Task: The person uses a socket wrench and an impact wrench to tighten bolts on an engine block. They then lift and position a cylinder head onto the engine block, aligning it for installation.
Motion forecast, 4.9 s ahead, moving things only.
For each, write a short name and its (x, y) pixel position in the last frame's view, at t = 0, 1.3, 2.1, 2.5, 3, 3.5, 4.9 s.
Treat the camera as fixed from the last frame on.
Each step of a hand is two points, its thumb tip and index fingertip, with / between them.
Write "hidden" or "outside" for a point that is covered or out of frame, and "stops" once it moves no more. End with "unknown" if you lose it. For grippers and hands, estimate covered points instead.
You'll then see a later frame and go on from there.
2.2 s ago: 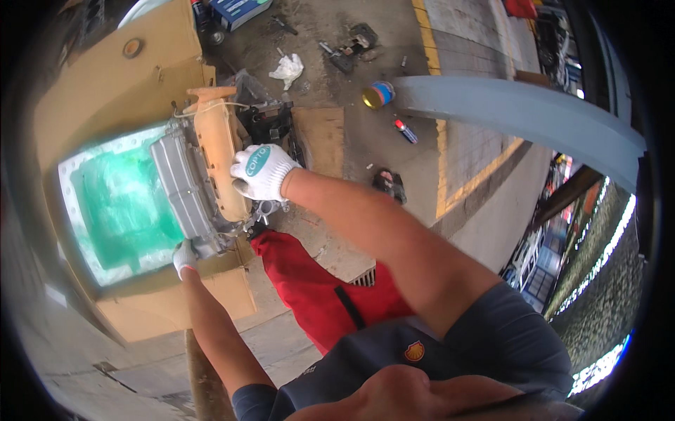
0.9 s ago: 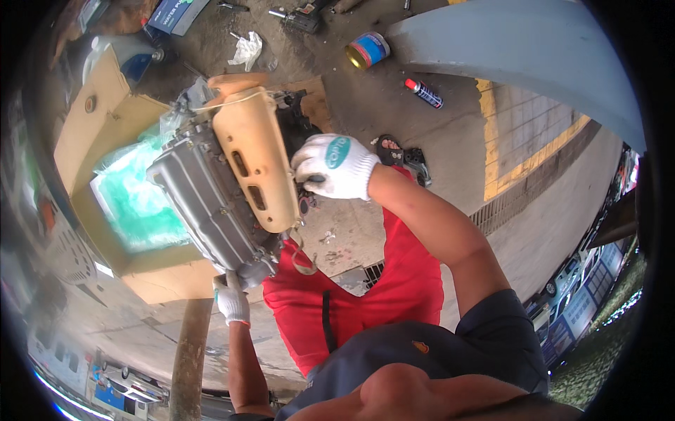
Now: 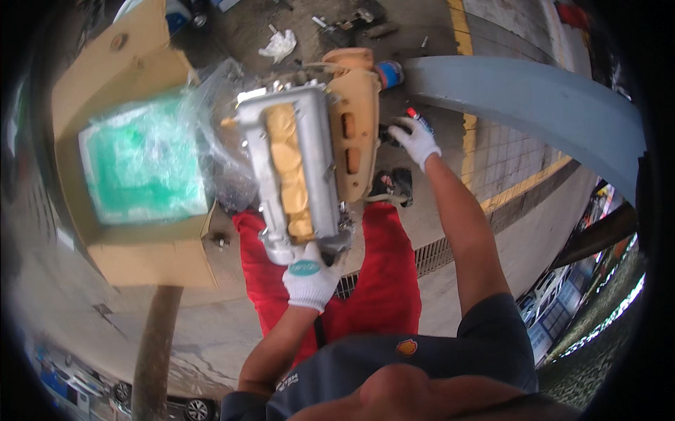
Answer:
silver and black engine block: (304, 163) (357, 155) (348, 178) (344, 180) (342, 181) (337, 190) (318, 168)
left hand: (344, 255)/(318, 253) (396, 246)/(395, 244) (379, 261)/(376, 258) (377, 265)/(376, 263) (376, 257)/(378, 252) (368, 249)/(369, 244) (234, 259)/(234, 259)
right hand: (390, 129)/(396, 121) (416, 130)/(411, 128) (400, 168)/(395, 163) (402, 163)/(397, 157) (403, 155)/(398, 150) (399, 169)/(393, 164) (417, 195)/(383, 195)

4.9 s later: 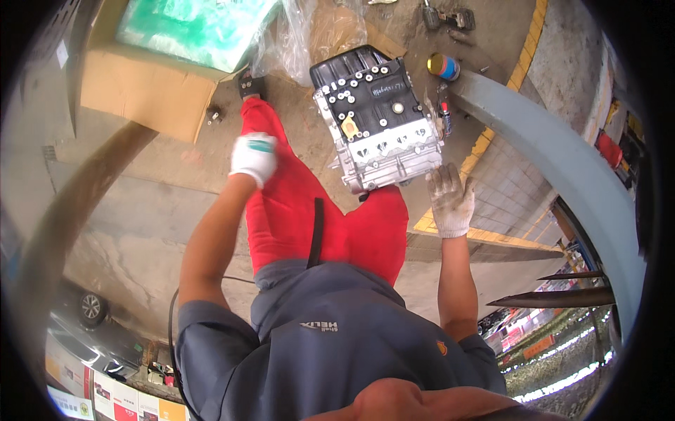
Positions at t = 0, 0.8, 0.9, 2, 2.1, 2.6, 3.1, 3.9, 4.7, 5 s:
cardboard box with green foam lining: (185, 37) (185, 37) (185, 37) (190, 15) (194, 13) (198, 11) (190, 26) outside outside outside
clear plastic sheet: (308, 37) (308, 37) (308, 37) (308, 37) (308, 37) (308, 37) (306, 37) outside outside outside
left hand: (269, 150)/(267, 150) (194, 122)/(190, 115) (192, 118)/(188, 110) (184, 84)/(181, 82) (175, 92)/(174, 87) (167, 113)/(174, 99) (144, 128)/(151, 109) (49, 126)/(54, 110) (103, 69)/(105, 68) (105, 69)/(109, 88)
right hand: (473, 179)/(451, 165) (340, 127)/(341, 117) (337, 125)/(339, 115) (339, 173)/(342, 166) (334, 156)/(342, 147) (292, 86)/(283, 97) (284, 69)/(272, 67) (253, 30)/(242, 29) outside outside

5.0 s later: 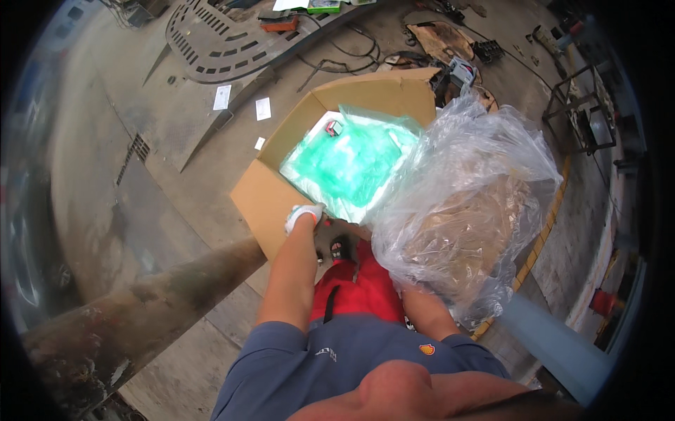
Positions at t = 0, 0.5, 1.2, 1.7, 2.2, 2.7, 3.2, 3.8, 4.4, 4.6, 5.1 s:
cardboard box with green foam lining: (346, 163) (359, 157) (355, 130) (254, 18) (167, 37) (216, 25) (216, 25) hidden hidden hidden hidden
clear plastic sheet: (466, 210) (464, 174) (434, 91) (335, 11) (208, 7) outside outside hidden hidden hidden hidden
left hand: (323, 209)/(305, 214) (333, 214)/(328, 225) (323, 183)/(320, 190) (193, 164)/(193, 165) (173, 98)/(177, 103) (308, 109)/(309, 111) (331, 92)/(329, 94) (384, 93)/(380, 94) (448, 121)/(443, 129) (490, 156)/(485, 162) (484, 150)/(479, 143)
right hand: (402, 225)/(406, 217) (421, 219)/(425, 211) (387, 183)/(389, 190) (276, 124)/(279, 119) (294, 92)/(298, 91) (401, 298)/(400, 303) (384, 256)/(378, 257) (329, 250)/(324, 250) (424, 207)/(418, 203) (497, 146)/(490, 150) (491, 140)/(478, 134)

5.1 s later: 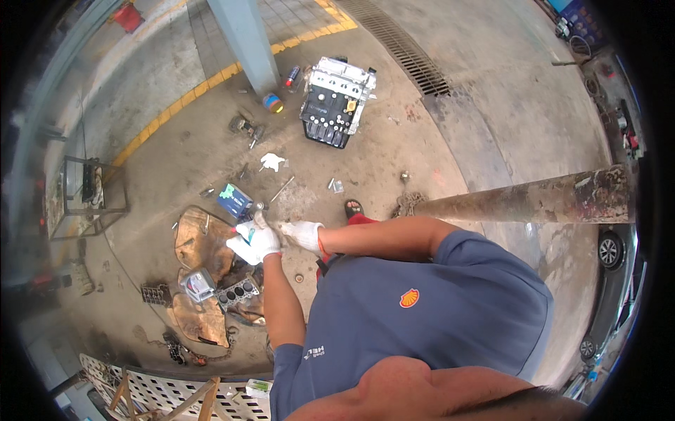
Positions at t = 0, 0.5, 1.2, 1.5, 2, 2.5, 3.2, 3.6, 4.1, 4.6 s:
left hand: (252, 216)/(248, 224) (272, 311)/(274, 318) (268, 293)/(271, 293) (271, 295)/(274, 294) (263, 290)/(271, 295) (277, 263)/(280, 275) (302, 145)/(306, 150) (347, 146)/(345, 143) (344, 107)/(341, 118) (360, 127)/(358, 139)
right hand: (271, 227)/(271, 235) (412, 262)/(409, 267) (404, 287)/(397, 291) (404, 300)/(397, 304) (412, 262)/(410, 271) (378, 225)/(373, 226) (345, 153)/(335, 171) (366, 135)/(361, 144) (359, 113)/(355, 110) (347, 125)/(341, 126)

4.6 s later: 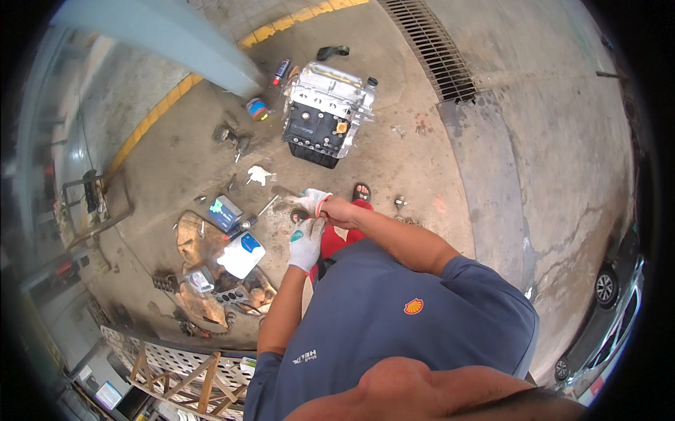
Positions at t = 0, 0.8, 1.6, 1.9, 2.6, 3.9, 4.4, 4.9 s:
silver and black engine block: (326, 114) (326, 114) (331, 115) (329, 116) (331, 116) (337, 127) (329, 149) (336, 148)
left hand: (320, 222)/(321, 228) (355, 219)/(357, 231) (296, 143)/(287, 140) (297, 131)/(286, 129) (299, 149)/(291, 149) (295, 149)/(288, 147) (309, 186)/(306, 188) (310, 182)/(308, 184)
right hand: (310, 209)/(304, 208) (338, 200)/(333, 202) (370, 94)/(382, 84) (365, 89)/(376, 79) (368, 79)/(377, 71) (370, 86)/(382, 79) (344, 109)/(351, 102) (354, 102)/(362, 94)

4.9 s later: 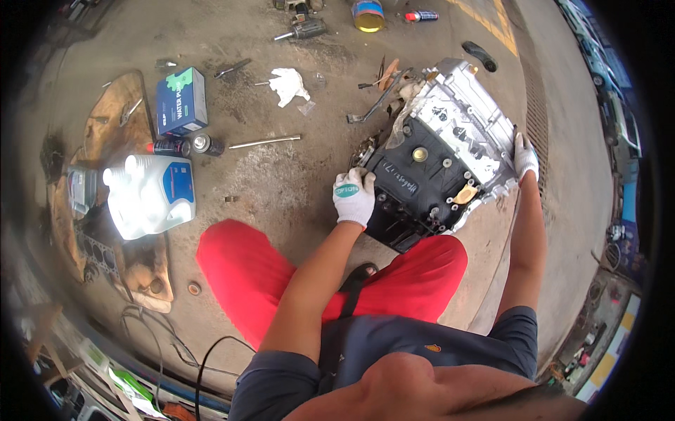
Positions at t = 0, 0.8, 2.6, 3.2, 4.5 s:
left hand: (371, 176)/(362, 174) (377, 183)/(368, 175) (343, 281)/(343, 250) (337, 292)/(339, 263) (342, 291)/(343, 262)
right hand: (517, 133)/(519, 134) (470, 291)/(470, 291) (450, 178)/(456, 184) (461, 179)/(461, 181) (458, 177)/(461, 179)

